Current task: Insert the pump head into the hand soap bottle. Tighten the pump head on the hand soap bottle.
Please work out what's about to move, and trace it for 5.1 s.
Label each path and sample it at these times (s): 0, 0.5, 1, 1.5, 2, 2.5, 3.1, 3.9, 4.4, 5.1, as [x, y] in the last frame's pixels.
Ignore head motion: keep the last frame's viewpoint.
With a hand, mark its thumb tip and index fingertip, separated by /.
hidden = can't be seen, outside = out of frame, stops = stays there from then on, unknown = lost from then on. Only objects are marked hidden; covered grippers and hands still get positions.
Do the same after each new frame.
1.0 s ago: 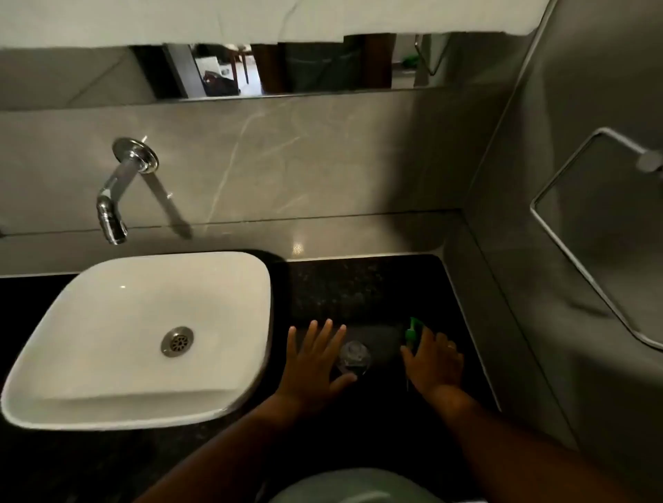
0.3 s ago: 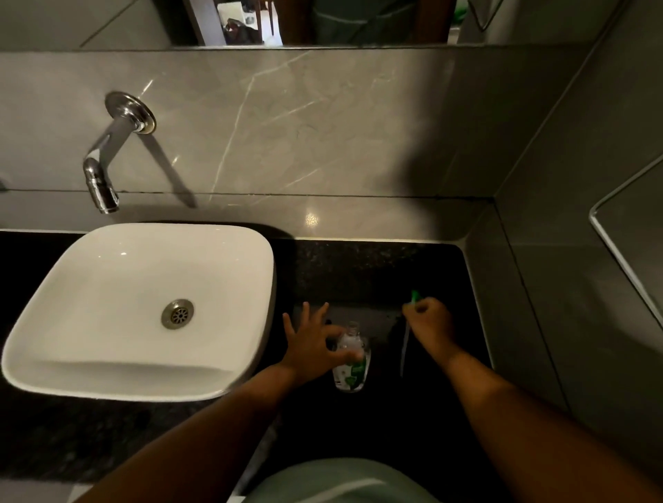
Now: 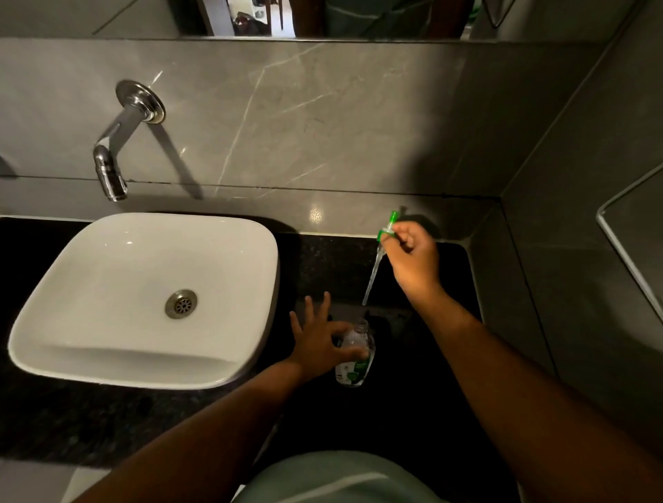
green pump head with tube: [388, 229] [366, 287] [360, 314] [364, 317] [369, 320] [365, 317] [366, 318] [358, 317] [359, 313] [357, 335]
right hand: [382, 237]/[388, 228] [359, 297]/[364, 288] [360, 331]/[374, 300] [357, 335]/[385, 294] [349, 335]/[382, 294] [354, 334]/[382, 295] [356, 332]/[371, 300] [354, 337]/[355, 309] [349, 328]/[366, 298] [346, 355]/[363, 322]

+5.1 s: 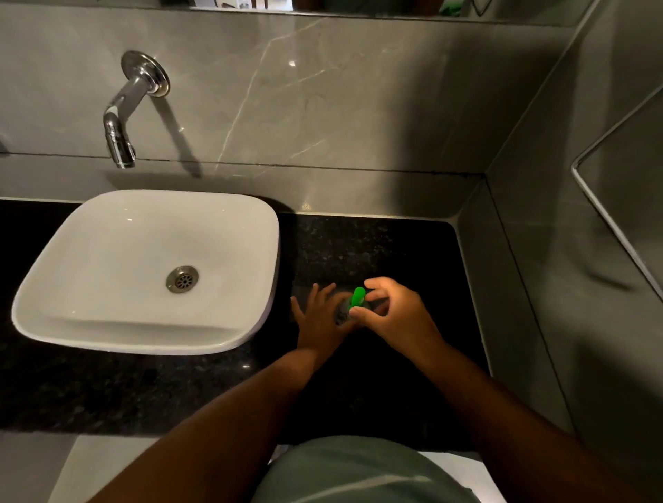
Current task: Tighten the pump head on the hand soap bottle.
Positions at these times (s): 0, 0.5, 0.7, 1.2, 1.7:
left hand: [356, 316]/[348, 293] [363, 316]/[350, 293] [362, 316]/[349, 293] [361, 314]/[350, 293] [347, 334]/[327, 284]
right hand: [350, 311]/[364, 283] [351, 311]/[359, 282] [351, 311]/[358, 281] [353, 312]/[357, 282] [415, 291]/[419, 256]

